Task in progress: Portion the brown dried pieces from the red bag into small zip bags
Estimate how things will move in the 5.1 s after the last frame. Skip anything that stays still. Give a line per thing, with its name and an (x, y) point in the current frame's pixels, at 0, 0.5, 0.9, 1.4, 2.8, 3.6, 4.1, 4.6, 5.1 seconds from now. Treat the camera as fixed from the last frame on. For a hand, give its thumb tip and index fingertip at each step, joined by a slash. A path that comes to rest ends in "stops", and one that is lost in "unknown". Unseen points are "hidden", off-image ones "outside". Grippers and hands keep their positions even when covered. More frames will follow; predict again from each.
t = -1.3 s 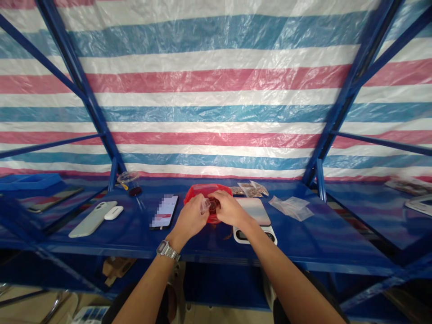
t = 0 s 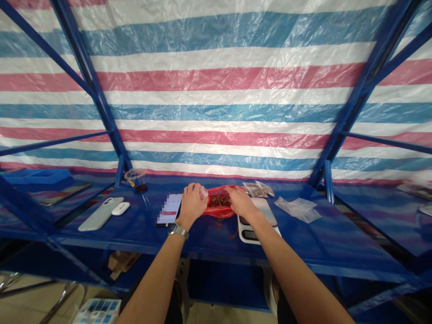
small clear zip bag: (203, 193) (203, 189) (202, 190) hidden (216, 197) (216, 193) (217, 192) (216, 193) (200, 190)
right hand: (235, 202)/(224, 190) (229, 202)/(223, 197) (225, 204)/(218, 201) (223, 203)/(217, 199) (226, 197)/(218, 192) (218, 198)/(214, 187) (223, 193)/(216, 183) (221, 192)/(216, 185) (228, 202)/(218, 197)

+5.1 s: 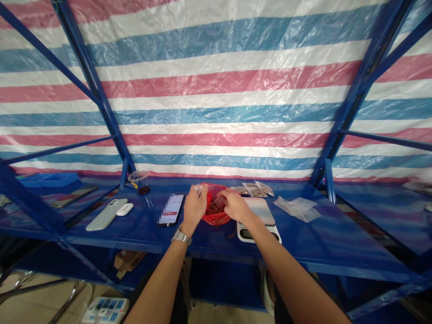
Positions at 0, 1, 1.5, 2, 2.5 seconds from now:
small clear zip bag: (199, 190) (201, 199) (202, 198) (202, 198) (211, 197)
pinch of brown dried pieces: hidden (213, 204) (216, 203) (215, 194) (212, 195)
left hand: (207, 188)/(206, 192) (212, 206)/(213, 199) unknown
right hand: (227, 202)/(217, 197) (221, 208)/(215, 207) (220, 205)/(215, 204) (221, 196)/(216, 194) (219, 198)/(211, 192)

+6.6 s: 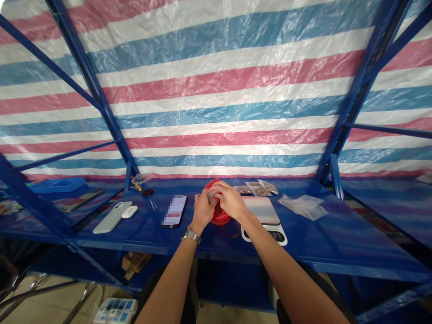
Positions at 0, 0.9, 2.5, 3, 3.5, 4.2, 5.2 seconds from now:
red plastic bag: (219, 203) (219, 203) (219, 203) (219, 203) (219, 203) (219, 203) (216, 192)
small clear zip bag: (211, 195) (203, 188) (209, 188) (210, 186) (224, 193) (238, 192) (263, 211)
left hand: (215, 199)/(213, 195) (213, 185)/(207, 186) (220, 188)/(214, 186) (221, 184)/(214, 184) unknown
right hand: (220, 194)/(209, 192) (217, 215)/(209, 221) unknown

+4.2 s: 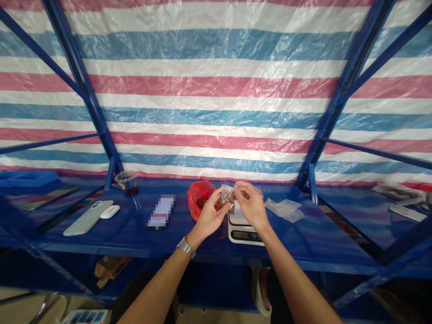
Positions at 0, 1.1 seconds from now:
red plastic bag: (202, 200) (208, 193)
small clear zip bag: (227, 194) (249, 213)
right hand: (236, 189)/(236, 183) (226, 198)/(216, 189)

